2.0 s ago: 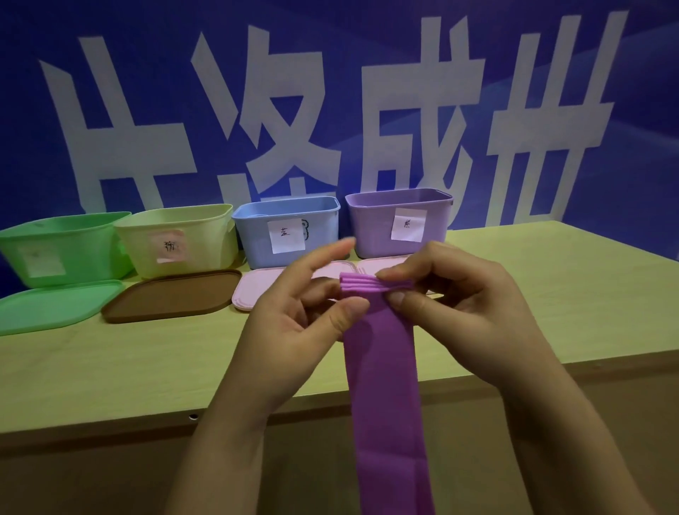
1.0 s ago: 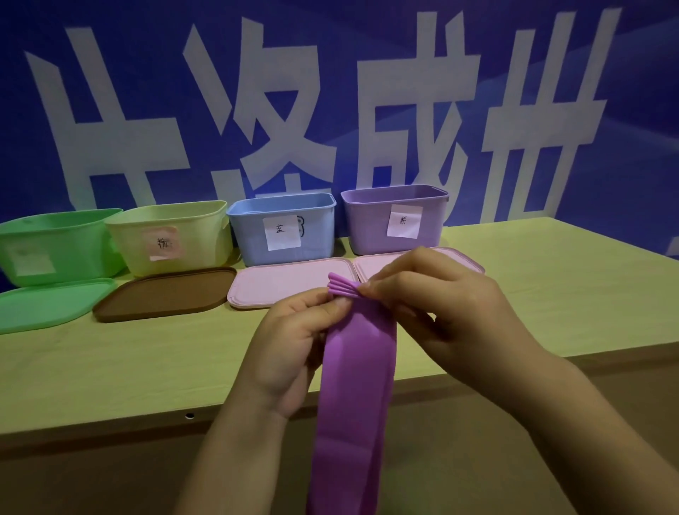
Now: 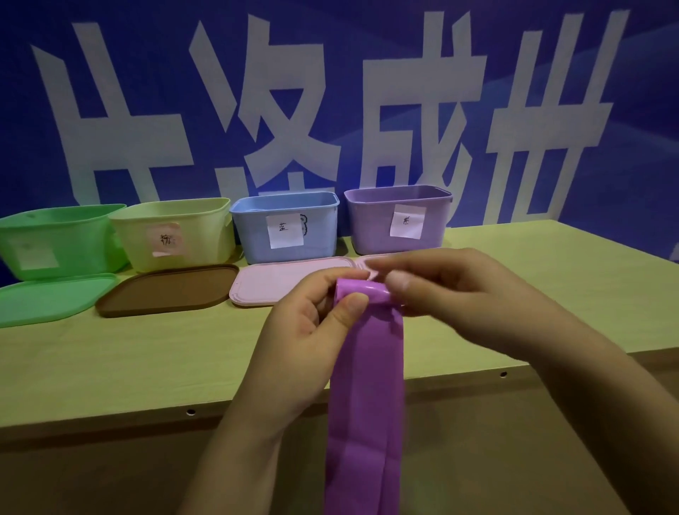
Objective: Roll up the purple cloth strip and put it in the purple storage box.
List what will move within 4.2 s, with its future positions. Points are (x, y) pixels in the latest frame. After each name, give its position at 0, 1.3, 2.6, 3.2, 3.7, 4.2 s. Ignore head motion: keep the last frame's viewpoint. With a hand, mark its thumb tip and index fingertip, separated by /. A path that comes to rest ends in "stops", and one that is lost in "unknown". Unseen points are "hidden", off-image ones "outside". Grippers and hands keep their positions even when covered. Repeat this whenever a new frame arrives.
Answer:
purple cloth strip: (366, 393) (395, 220) (393, 210) (395, 199) (392, 223) (378, 292)
left hand: (364, 299)/(373, 273) (373, 289)/(366, 303) (351, 309)/(329, 292) (380, 315)/(382, 292) (378, 344)/(374, 326) (376, 404)/(371, 385)
right hand: (376, 269)/(351, 257) (423, 83)/(419, 64) (450, 74)/(451, 55) (426, 46)/(419, 24) (431, 63)/(428, 28) (397, 171)/(389, 154)

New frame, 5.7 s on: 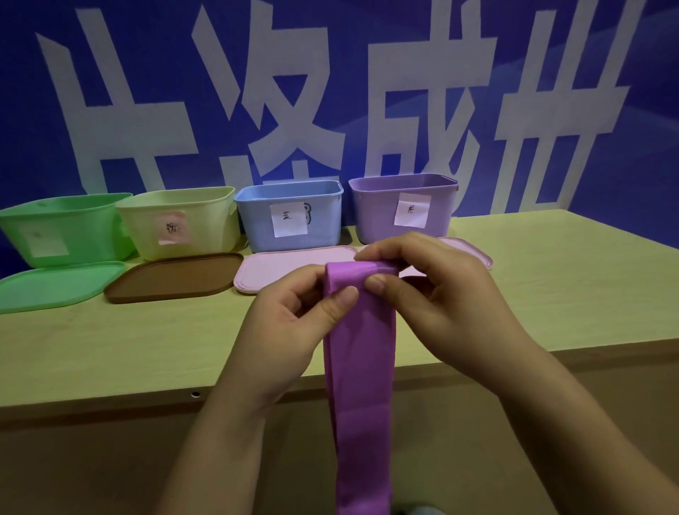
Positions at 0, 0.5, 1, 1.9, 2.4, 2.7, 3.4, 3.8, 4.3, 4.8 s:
purple cloth strip: (362, 377) (372, 372) (364, 375) (353, 383) (361, 377) (361, 365) (378, 345) (378, 364) (369, 372) (376, 371)
left hand: (357, 291)/(367, 267) (362, 305)/(378, 275) (376, 303)/(386, 297) (368, 294)/(383, 302) (366, 312)/(383, 291) (368, 314)/(358, 270) (391, 290)/(403, 284) (400, 310)/(403, 292) (400, 307)/(408, 293) (403, 321)/(406, 296)
right hand: (368, 274)/(352, 254) (369, 277)/(359, 261) (386, 270)/(383, 257) (380, 303)/(361, 287) (356, 294)/(347, 272) (376, 277)/(363, 252) (384, 266)/(377, 242) (395, 277)/(389, 252) (393, 300)/(386, 288) (406, 310)/(382, 277)

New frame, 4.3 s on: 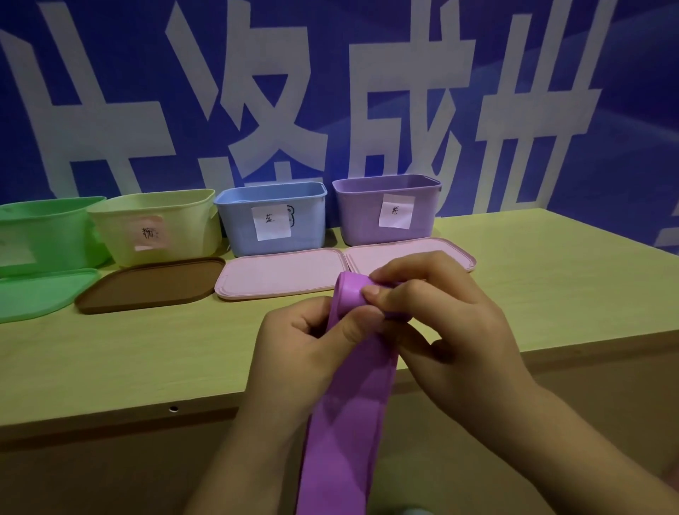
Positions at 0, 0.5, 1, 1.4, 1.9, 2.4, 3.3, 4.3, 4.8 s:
purple cloth strip: (352, 384) (360, 384) (377, 361) (380, 371) (391, 376) (384, 383) (387, 351) (403, 341) (388, 366)
left hand: (382, 316)/(392, 300) (386, 331)/(389, 304) (370, 327)/(385, 292) (393, 335)/(406, 314) (408, 335)/(412, 327) (392, 325)/(404, 311) (390, 308)/(401, 295) (412, 335)/(413, 327) (403, 330)/(404, 314)
right hand: (376, 307)/(370, 295) (390, 318)/(365, 283) (413, 306)/(392, 254) (412, 306)/(387, 261) (411, 304)/(397, 257) (403, 331)/(380, 270) (396, 290)/(381, 241) (416, 307)/(410, 257) (397, 330)/(388, 285)

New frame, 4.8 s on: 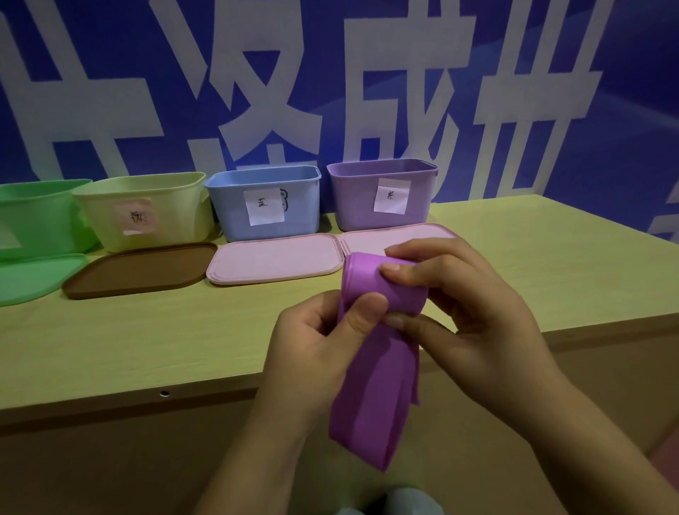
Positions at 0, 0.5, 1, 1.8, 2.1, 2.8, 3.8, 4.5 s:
purple cloth strip: (380, 348) (380, 343) (392, 305) (406, 337) (404, 334) (390, 362) (415, 271) (417, 279)
left hand: (395, 312)/(397, 296) (375, 340)/(386, 317) (375, 308)/(387, 290) (407, 333)/(416, 322) (419, 320)/(416, 309) (396, 343)/(406, 326) (360, 315)/(354, 316) (365, 346)/(364, 327)
right hand: (389, 312)/(380, 266) (396, 308)/(373, 263) (402, 280)/(391, 232) (411, 285)/(402, 235) (408, 291)/(398, 240) (410, 311)/(408, 262) (443, 235)/(436, 217) (459, 240)/(444, 221)

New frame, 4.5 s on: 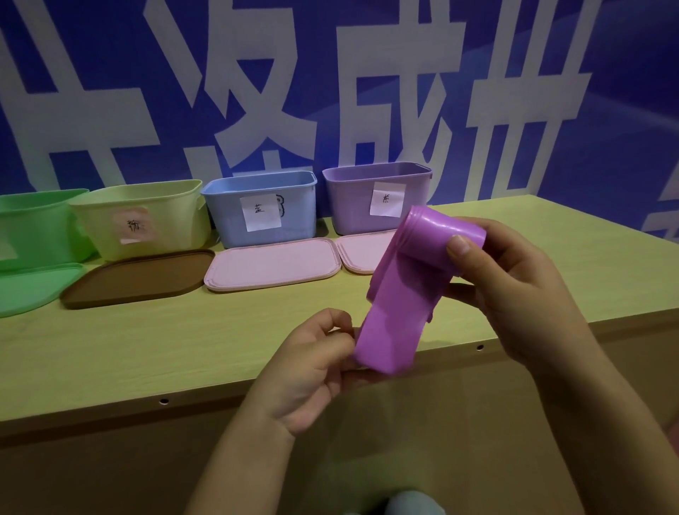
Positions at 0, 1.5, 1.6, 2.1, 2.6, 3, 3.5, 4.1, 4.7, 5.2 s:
purple cloth strip: (412, 281) (419, 274) (420, 274) (392, 330) (391, 330) (380, 335) (378, 341) (393, 324) (400, 318) (404, 313)
left hand: (362, 349)/(360, 331) (383, 325)/(340, 262) (390, 332)/(362, 276) (402, 353)/(393, 322) (380, 361)/(385, 340) (391, 359)/(385, 330) (396, 357)/(383, 315) (392, 353)/(386, 320) (401, 367)/(395, 328) (392, 376)/(379, 298)
right hand: (450, 243)/(437, 225) (480, 239)/(455, 229) (483, 239)/(452, 229) (399, 287)/(401, 265) (414, 308)/(413, 259) (392, 332)/(388, 273) (396, 334)/(373, 270) (407, 320)/(390, 277) (401, 325)/(399, 268) (392, 339)/(409, 279)

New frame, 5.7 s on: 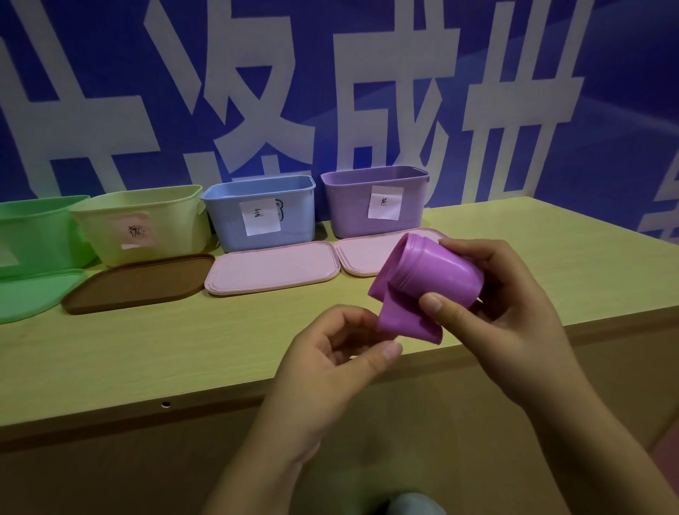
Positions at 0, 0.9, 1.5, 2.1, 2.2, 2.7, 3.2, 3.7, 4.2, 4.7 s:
purple cloth strip: (424, 284) (412, 295) (387, 320) (371, 320) (378, 324) (381, 328) (387, 336) (391, 338) (393, 337) (396, 344)
left hand: (400, 357)/(390, 325) (389, 329)/(354, 286) (380, 358)/(388, 324) (382, 364)/(371, 302) (394, 383)/(373, 302) (392, 376)/(384, 304) (391, 377)/(386, 299) (416, 386)/(402, 303) (400, 334)/(385, 295) (414, 349)/(386, 305)
right hand: (422, 311)/(442, 247) (413, 314)/(430, 257) (380, 343)/(384, 278) (388, 359)/(373, 285) (388, 347)/(384, 263) (384, 348)/(390, 283) (384, 368)/(400, 303) (417, 314)/(389, 292) (409, 330)/(397, 307) (417, 321)/(411, 325)

